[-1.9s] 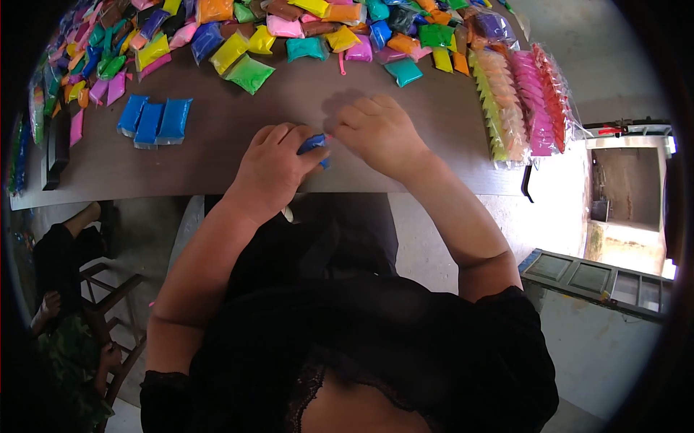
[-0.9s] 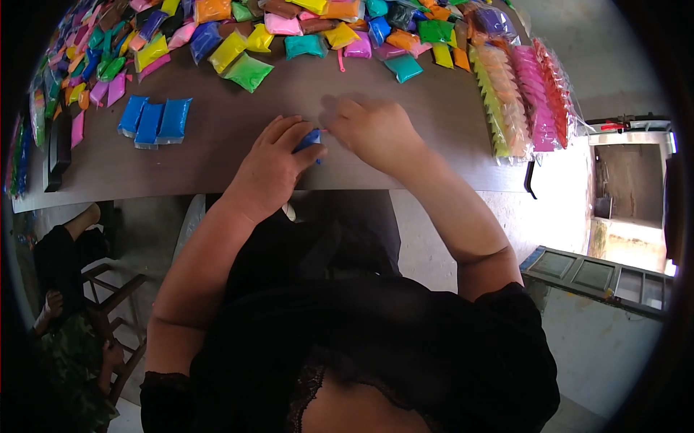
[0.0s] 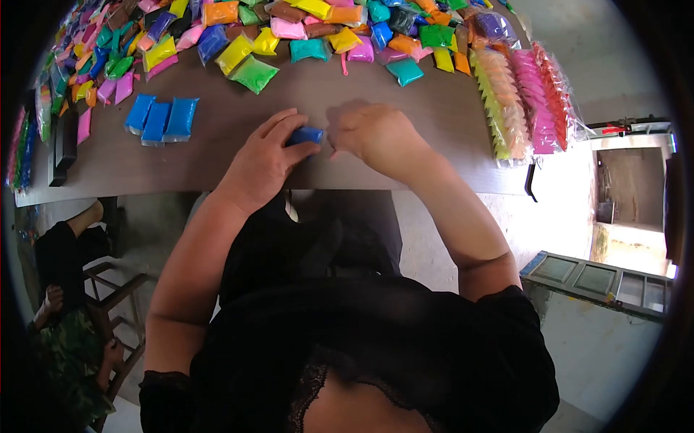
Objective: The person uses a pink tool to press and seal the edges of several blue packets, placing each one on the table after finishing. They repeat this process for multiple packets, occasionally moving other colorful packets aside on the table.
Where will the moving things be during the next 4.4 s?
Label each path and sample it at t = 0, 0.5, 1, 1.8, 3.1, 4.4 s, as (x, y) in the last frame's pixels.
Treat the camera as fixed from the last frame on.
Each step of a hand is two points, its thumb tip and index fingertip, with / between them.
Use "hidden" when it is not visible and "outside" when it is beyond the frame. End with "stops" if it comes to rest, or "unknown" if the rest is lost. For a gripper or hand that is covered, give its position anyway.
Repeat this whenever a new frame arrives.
blue clay packet: (304, 137) (321, 133) (337, 146) (313, 133) (323, 156) (331, 165)
pink plastic tool: (333, 154) (359, 111) (388, 117) (387, 116) (348, 132) (372, 135)
left hand: (296, 157)/(311, 148) (300, 125)/(316, 117) (340, 151)/(348, 141) (314, 161)/(328, 126) (326, 156)/(324, 92) (347, 188)/(347, 140)
right hand: (351, 144)/(338, 142) (343, 130)/(343, 123) (369, 133)/(360, 127) (390, 124)/(375, 131) (333, 151)/(332, 155) (348, 157)/(346, 157)

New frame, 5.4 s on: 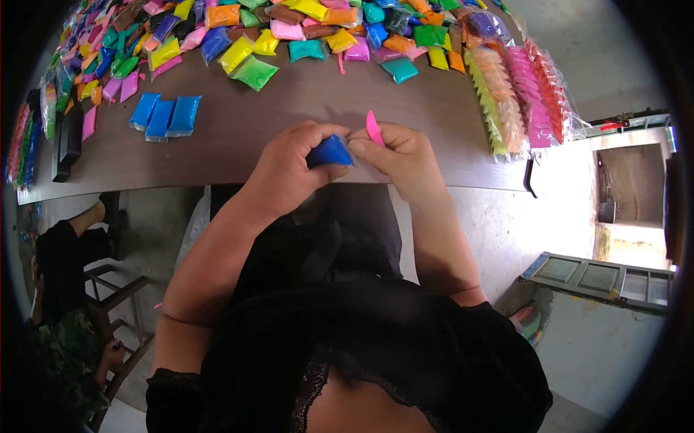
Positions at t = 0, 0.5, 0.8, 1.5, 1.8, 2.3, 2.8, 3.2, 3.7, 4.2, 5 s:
blue clay packet: (329, 154) (329, 153) (331, 148) (326, 134) (326, 142) (322, 140) (322, 142) stops
pink plastic tool: (374, 130) (371, 134) (364, 134) (352, 132) (352, 128) (353, 135) (343, 139) (340, 143) (336, 150) (332, 149) (326, 153)
left hand: (342, 173)/(344, 135) (337, 173)/(342, 137) (325, 161)/(341, 133) (320, 153)/(330, 138) (320, 150)/(334, 133) (320, 152)/(328, 137) (318, 156)/(326, 139) stops
right hand: (354, 148)/(348, 144) (354, 149)/(352, 141) (353, 148)/(354, 138) (344, 145)/(355, 137) (341, 144)/(353, 134) (364, 136)/(367, 136) (356, 143)/(355, 137) (355, 144)/(350, 140) (353, 148)/(347, 146) (351, 152)/(345, 149) (349, 153)/(342, 150)

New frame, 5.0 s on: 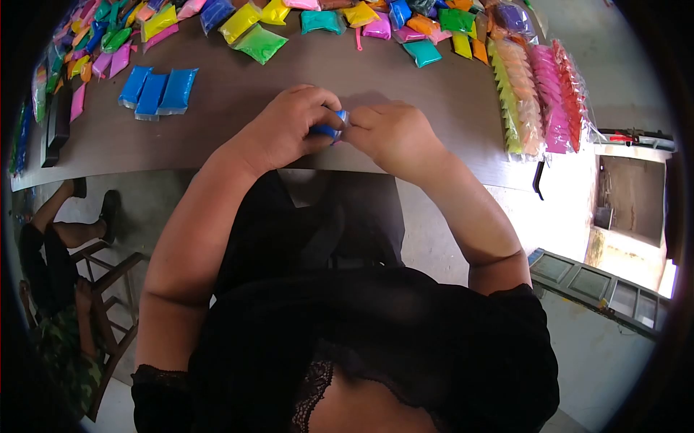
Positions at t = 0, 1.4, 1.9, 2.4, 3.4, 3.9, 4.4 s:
blue clay packet: (327, 128) (327, 128) (327, 118) (314, 106) (324, 121) (314, 108) (310, 103)
pink plastic tool: (337, 139) (348, 136) (362, 110) (374, 79) (401, 91) (354, 107) (337, 99)
left hand: (325, 144)/(336, 129) (325, 142)/(336, 127) (329, 141)/(336, 126) (331, 124)/(328, 102) (341, 138)/(336, 107) (309, 128)/(315, 106) (318, 123)/(323, 105)
right hand: (363, 140)/(356, 137) (367, 132)/(359, 133) (374, 124)/(373, 123) (359, 96)/(356, 78) (381, 103)/(366, 107) (364, 115)/(363, 108) (349, 100)/(346, 95)

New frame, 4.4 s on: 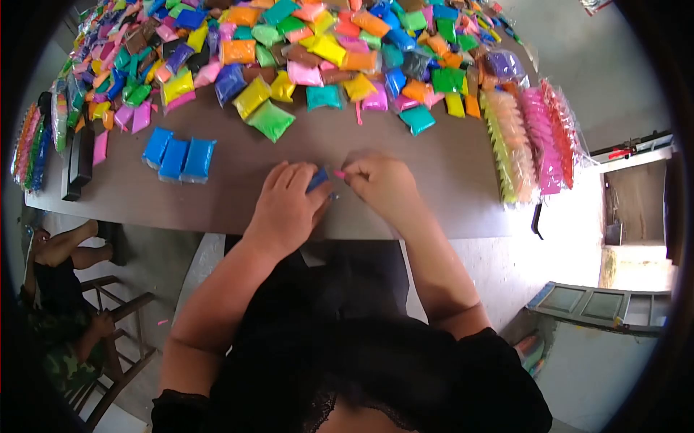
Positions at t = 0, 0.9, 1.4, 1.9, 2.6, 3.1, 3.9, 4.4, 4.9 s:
right hand: (350, 175)/(348, 170) (348, 176)/(346, 171) (347, 177)/(347, 173) (345, 179)/(345, 173) (347, 182)/(347, 177) (348, 184)/(346, 180) (347, 177)/(342, 177) (347, 185)/(341, 184) (357, 182)/(354, 177)

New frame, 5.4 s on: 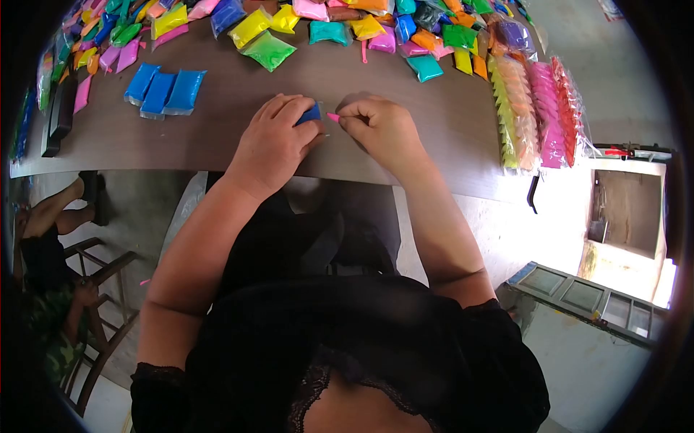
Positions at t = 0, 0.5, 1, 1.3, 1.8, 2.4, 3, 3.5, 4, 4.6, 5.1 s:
left hand: (313, 137)/(317, 124) (310, 138)/(317, 126) (314, 139)/(316, 127) (315, 139)/(316, 127) (314, 139)/(317, 127) (314, 139)/(320, 126) (313, 141)/(319, 128) (315, 138)/(326, 106) stops
right hand: (347, 120)/(344, 115) (344, 118)/(342, 114) (345, 118)/(343, 115) (344, 121)/(342, 117) (343, 116)/(339, 111) (343, 118)/(340, 115) (345, 118)/(341, 114) (347, 120)/(343, 114) (345, 120)/(345, 121) (338, 132)/(337, 134) (337, 132)/(337, 132)

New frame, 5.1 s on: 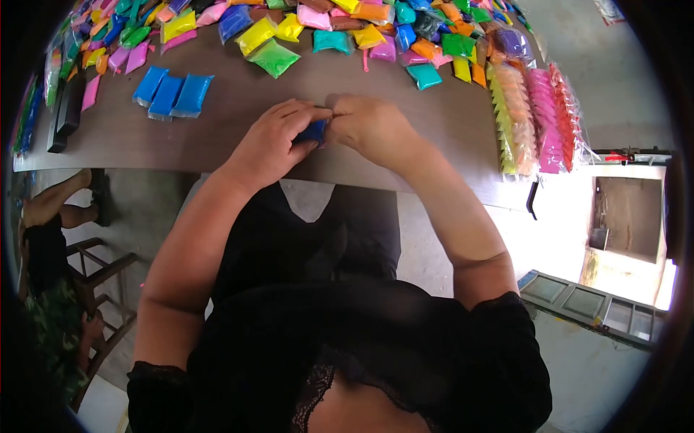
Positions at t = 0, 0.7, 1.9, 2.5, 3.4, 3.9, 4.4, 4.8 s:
blue clay packet: (311, 132) (314, 133) (295, 79) (331, 53) (328, 67) (332, 64) (328, 80) (323, 63)
pink plastic tool: hidden (338, 134) (333, 70) (363, 51) (361, 49) (361, 50) (360, 55) (344, 61)
left hand: (311, 145)/(327, 114) (313, 147)/(328, 112) (312, 79)/(303, 69) (335, 42)/(324, 23) (328, 83)/(321, 72) (329, 69)/(324, 62) (335, 84)/(331, 85) (323, 56)/(327, 55)
right hand: (338, 137)/(338, 137) (352, 130)/(348, 129) (322, 83)/(317, 83) (346, 61)/(340, 67) (350, 58)/(341, 57) (343, 68)/(335, 62) (344, 67)/(333, 66) (333, 76)/(325, 77)

